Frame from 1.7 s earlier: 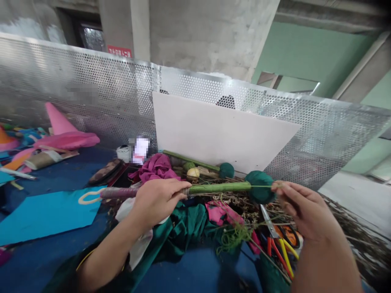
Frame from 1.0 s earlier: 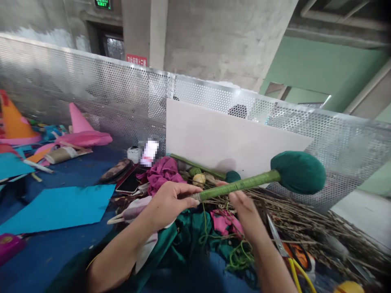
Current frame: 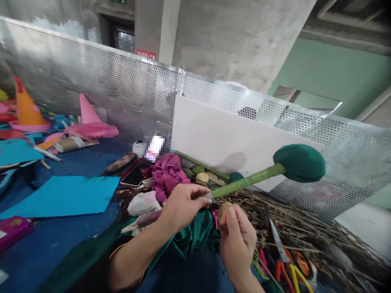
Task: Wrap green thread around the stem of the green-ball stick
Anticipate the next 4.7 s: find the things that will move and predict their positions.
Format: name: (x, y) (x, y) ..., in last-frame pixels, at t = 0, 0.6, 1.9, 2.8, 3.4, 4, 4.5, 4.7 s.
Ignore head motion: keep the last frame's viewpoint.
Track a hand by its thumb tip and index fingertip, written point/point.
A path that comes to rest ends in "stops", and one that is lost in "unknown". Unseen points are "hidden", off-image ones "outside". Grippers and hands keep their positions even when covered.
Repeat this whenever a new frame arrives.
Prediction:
green-ball stick with wrapped stem: (217, 193) (212, 203) (217, 203) (214, 190) (215, 193) (215, 194) (218, 211) (219, 212)
green thread: (257, 262) (235, 260) (253, 252) (254, 254) (256, 256) (260, 258) (244, 254) (245, 252)
left hand: (210, 201)/(212, 192) (207, 205)/(210, 204) (205, 205)/(213, 202) (204, 199)/(210, 188) (208, 201)/(212, 193) (206, 200)/(208, 194) (207, 211)/(209, 215) (210, 212)/(213, 216)
right hand: (229, 209)/(224, 229) (226, 206)/(217, 218) (256, 198)/(257, 214) unknown

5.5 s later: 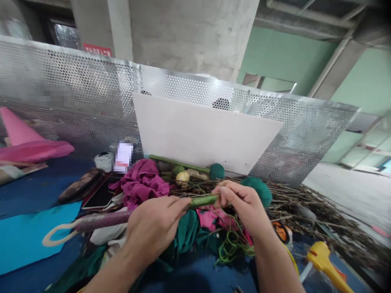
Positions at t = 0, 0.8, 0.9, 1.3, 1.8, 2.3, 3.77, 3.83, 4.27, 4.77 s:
green-ball stick with wrapped stem: (194, 203) (184, 204) (186, 202) (183, 193) (190, 194) (190, 197) (195, 213) (195, 213) (183, 203) (187, 205)
green thread: (232, 244) (231, 248) (231, 248) (230, 250) (233, 265) (233, 264) (224, 253) (225, 253) (233, 249) (232, 247)
left hand: (180, 207)/(189, 201) (172, 211)/(179, 200) (175, 210)/(182, 199) (174, 203)/(179, 188) (182, 206)/(185, 195) (181, 207)/(185, 197) (188, 217)/(197, 212) (187, 215)/(196, 210) (172, 206)/(179, 197) (176, 216)/(185, 204)

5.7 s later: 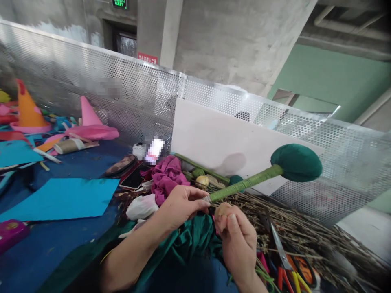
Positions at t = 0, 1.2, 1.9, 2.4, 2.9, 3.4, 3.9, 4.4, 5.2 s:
green-ball stick with wrapped stem: (216, 196) (217, 212) (220, 217) (206, 198) (212, 201) (210, 190) (215, 195) (212, 205) (218, 214)
green thread: (261, 273) (245, 265) (248, 263) (249, 263) (250, 262) (258, 259) (259, 263) (235, 260) (245, 262)
left hand: (212, 205)/(211, 198) (209, 213)/(207, 217) (216, 220)/(224, 216) (197, 199)/(203, 193) (204, 208)/(208, 198) (204, 198)/(207, 189) (208, 205)/(210, 197) (205, 207)/(210, 203) (208, 215)/(214, 215)
right hand: (230, 213)/(222, 233) (228, 202)/(218, 208) (224, 200)/(218, 209) (301, 205)/(300, 218) (267, 191)/(265, 193) (216, 210)/(212, 223) (217, 220)/(215, 237) (225, 211)/(214, 217) (228, 199)/(219, 201)

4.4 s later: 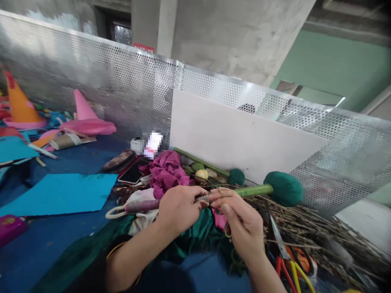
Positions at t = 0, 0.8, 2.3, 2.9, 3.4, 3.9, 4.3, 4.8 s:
green-ball stick with wrapped stem: (210, 199) (217, 207) (212, 196) (208, 183) (214, 189) (210, 197) (213, 205) (216, 209)
green thread: (233, 254) (244, 254) (237, 256) (226, 259) (227, 265) (231, 261) (239, 258) (243, 254)
left hand: (204, 201)/(209, 197) (207, 209)/(213, 208) (202, 201)/(207, 194) (203, 192)/(206, 185) (206, 197)/(209, 191) (202, 199)/(207, 195) (207, 205)/(204, 211) (213, 212)/(222, 207)
right hand: (223, 205)/(212, 210) (227, 192)/(217, 195) (275, 184)/(269, 183) (219, 203)/(212, 214) (230, 204)/(225, 225) (222, 206)/(213, 218) (224, 196)/(215, 201) (223, 193)/(218, 203)

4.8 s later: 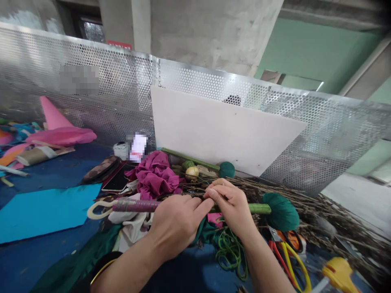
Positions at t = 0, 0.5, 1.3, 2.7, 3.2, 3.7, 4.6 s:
green-ball stick with wrapped stem: (203, 207) (201, 195) (197, 193) (197, 194) (202, 205) (205, 207) (196, 195)
green thread: (230, 249) (234, 245) (225, 225) (213, 257) (227, 250) (229, 248) (240, 243)
left hand: (201, 211)/(210, 204) (189, 197)/(197, 193) (187, 201)/(194, 190) (189, 199)/(195, 194) (192, 206)/(195, 210) (199, 209)/(207, 207) (186, 200)/(192, 192)
right hand: (209, 190)/(204, 201) (237, 189)/(242, 201) (242, 176)/(238, 177) (205, 200)/(196, 215) (207, 189)/(198, 197) (205, 190)/(201, 202) (253, 173)/(248, 180)

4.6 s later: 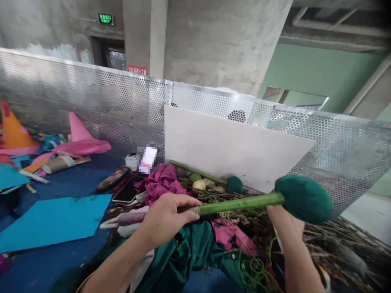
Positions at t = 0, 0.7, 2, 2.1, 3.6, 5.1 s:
green-ball stick with wrapped stem: (206, 210) (207, 202) (211, 220) (211, 220) (206, 208) (208, 214)
green thread: (253, 269) (254, 260) (253, 275) (252, 276) (254, 259) (217, 211)
left hand: (197, 215)/(201, 207) (199, 210)/(203, 201) (202, 223)/(200, 228) (202, 222)/(202, 228) (199, 215)/(203, 209) (203, 215)/(207, 212)
right hand: (263, 190)/(258, 197) (225, 214)/(216, 236) (216, 207)/(208, 215) (216, 206)/(208, 214) (263, 189)/(262, 196) (220, 213)/(210, 219)

